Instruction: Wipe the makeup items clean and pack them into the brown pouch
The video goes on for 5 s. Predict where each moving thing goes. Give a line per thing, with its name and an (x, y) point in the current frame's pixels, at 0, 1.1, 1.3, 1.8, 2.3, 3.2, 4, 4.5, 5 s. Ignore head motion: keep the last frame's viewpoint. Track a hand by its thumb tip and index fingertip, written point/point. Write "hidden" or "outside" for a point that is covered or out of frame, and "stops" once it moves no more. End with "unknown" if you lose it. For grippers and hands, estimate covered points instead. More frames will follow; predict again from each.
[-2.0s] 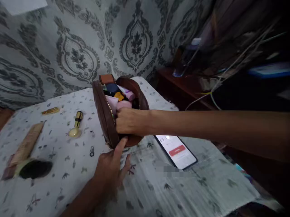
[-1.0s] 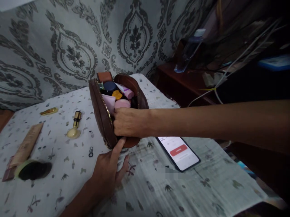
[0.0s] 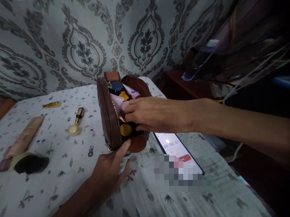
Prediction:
gold and black cosmetic bottle: (79, 116) (79, 116) (79, 116) (79, 116) (79, 116) (78, 110) (69, 168) (64, 188) (76, 183)
white wipe: hidden hidden hidden hidden hidden hidden (61, 167) (54, 190) (66, 193)
left hand: (127, 159)/(130, 139) (126, 159)/(130, 140) (127, 159)/(130, 139) (128, 159)/(131, 137) (118, 164)/(120, 144) (81, 112)/(78, 111) (64, 169)/(65, 153) (55, 159)/(62, 172) (71, 166)/(73, 181)
right hand: (135, 127)/(134, 125) (127, 134)/(137, 138) (124, 136)/(134, 137) (125, 137)/(135, 136) (136, 127)/(141, 136) (131, 189)/(116, 216) (54, 194)/(70, 187) (58, 202)/(63, 199) (69, 191)/(71, 185)

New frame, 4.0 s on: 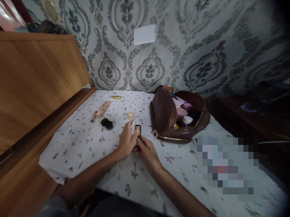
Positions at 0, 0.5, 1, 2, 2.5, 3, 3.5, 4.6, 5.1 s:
gold and black cosmetic bottle: (138, 131) (131, 140) (138, 141) (136, 137) (137, 138) (136, 139) (136, 138) hidden hidden
pink lip gloss tube: (94, 117) (94, 117) (94, 117) (93, 115) (93, 114) (137, 122) (145, 134) (146, 133) (141, 143)
white wipe: (133, 128) (126, 138) (131, 144) hidden hidden (126, 136) (130, 139) (140, 146) (135, 137)
left hand: (137, 129)/(136, 122) (133, 122)/(130, 133) (140, 130)/(133, 141) (100, 112)/(101, 111) (91, 117)/(88, 116) (132, 125)/(131, 123) (132, 127)/(134, 126) (144, 142)/(148, 144) (138, 133)/(141, 132)
right hand: (135, 136)/(134, 142) (132, 144)/(130, 146) (136, 142)/(135, 141) (138, 139)/(138, 136) (140, 141)/(138, 140) (143, 134)/(139, 131) (146, 134)/(139, 133) (147, 133)/(142, 133) (142, 138)/(138, 144)

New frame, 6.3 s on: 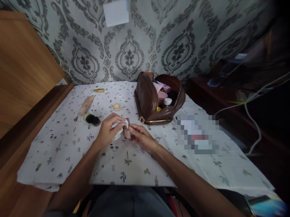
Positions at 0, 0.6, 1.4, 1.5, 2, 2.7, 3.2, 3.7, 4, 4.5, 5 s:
pink lip gloss tube: (127, 130) (129, 129) (127, 131) (128, 129) (135, 123) (148, 125) (219, 88) (167, 92) (161, 97) hidden hidden
white wipe: (119, 130) (118, 131) (117, 130) (118, 133) (120, 138) (131, 145) (158, 128) hidden hidden hidden hidden
left hand: (124, 122)/(124, 123) (124, 122)/(124, 123) (124, 122)/(123, 122) (125, 123)/(124, 124) (130, 129)/(129, 130) (145, 136)/(141, 136) (166, 126)/(167, 110) (164, 122)/(167, 110) (162, 122)/(164, 113) (162, 123)/(167, 110) (160, 123)/(166, 110)
right hand: (129, 127)/(123, 130) (129, 129)/(125, 123) (129, 130)/(124, 127) (130, 129)/(126, 125) (134, 124)/(136, 121) (152, 128)/(151, 124) (232, 85)/(227, 83) (166, 95)/(166, 94) (162, 98)/(159, 96) (161, 97)/(158, 97) unknown

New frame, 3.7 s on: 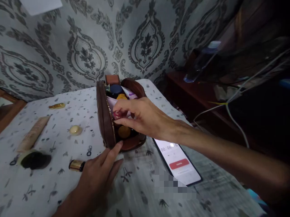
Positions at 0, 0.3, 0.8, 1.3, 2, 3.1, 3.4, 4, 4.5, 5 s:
gold and black cosmetic bottle: (78, 165) (78, 165) (78, 165) (78, 165) (78, 165) (86, 165) (75, 170) (64, 177) (70, 174) (68, 181)
white wipe: hidden hidden hidden hidden hidden hidden (64, 173) (52, 189) (59, 188) (56, 204)
left hand: (121, 161)/(124, 140) (120, 160)/(122, 142) (119, 162)/(122, 141) (118, 161)/(122, 140) (119, 161)/(122, 141) (78, 154)/(80, 158) (70, 152)/(71, 163) (45, 162)/(59, 174) (54, 164)/(69, 166) (56, 173)/(72, 189)

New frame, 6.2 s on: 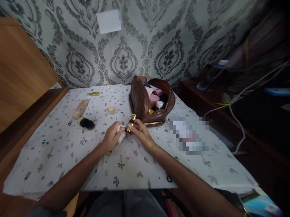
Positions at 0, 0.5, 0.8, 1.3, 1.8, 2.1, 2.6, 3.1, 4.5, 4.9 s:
gold and black cosmetic bottle: (130, 124) (125, 130) (125, 132) (122, 131) (124, 126) (131, 131) (191, 108) (164, 98) hidden hidden
white wipe: (121, 134) (116, 135) (116, 135) (115, 136) (121, 138) (125, 140) (152, 127) hidden hidden hidden
left hand: (124, 128)/(124, 129) (121, 123)/(123, 125) (121, 124)/(121, 127) (120, 124)/(121, 128) (128, 129)/(128, 124) (133, 130)/(134, 126) (156, 125)/(156, 113) (148, 123)/(154, 115) (145, 121)/(155, 113) (143, 125)/(157, 113)
right hand: (127, 125)/(130, 125) (122, 135)/(125, 133) (125, 135)/(126, 135) (120, 136)/(125, 138) (121, 136)/(123, 133) (132, 142)/(129, 135) (199, 102)/(193, 107) (164, 96)/(165, 100) (151, 104)/(147, 106) (158, 97)/(159, 102)

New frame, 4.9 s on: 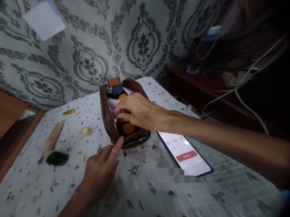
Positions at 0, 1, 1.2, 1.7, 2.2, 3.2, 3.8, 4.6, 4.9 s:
round pale yellow container: (86, 131) (86, 131) (86, 131) (94, 142) (105, 157) (105, 153) (105, 156) (107, 158) (108, 155)
white wipe: hidden hidden hidden (86, 143) (89, 145) (95, 150) (95, 151) (93, 176) (89, 166)
left hand: (111, 155)/(122, 137) (80, 148)/(85, 145) (76, 132)/(80, 128) (91, 139)/(93, 141) (97, 155)/(102, 156) (102, 158)/(101, 148) (96, 153)/(100, 145) (92, 152)/(98, 170) (89, 148)/(92, 163)
right hand: (121, 113)/(123, 121) (102, 207)/outside (90, 196)/(93, 206) (97, 168)/(97, 156) (92, 175)/(98, 166) (94, 174)/(97, 149) (91, 175)/(97, 151) (99, 168)/(99, 157) (99, 163)/(101, 153)

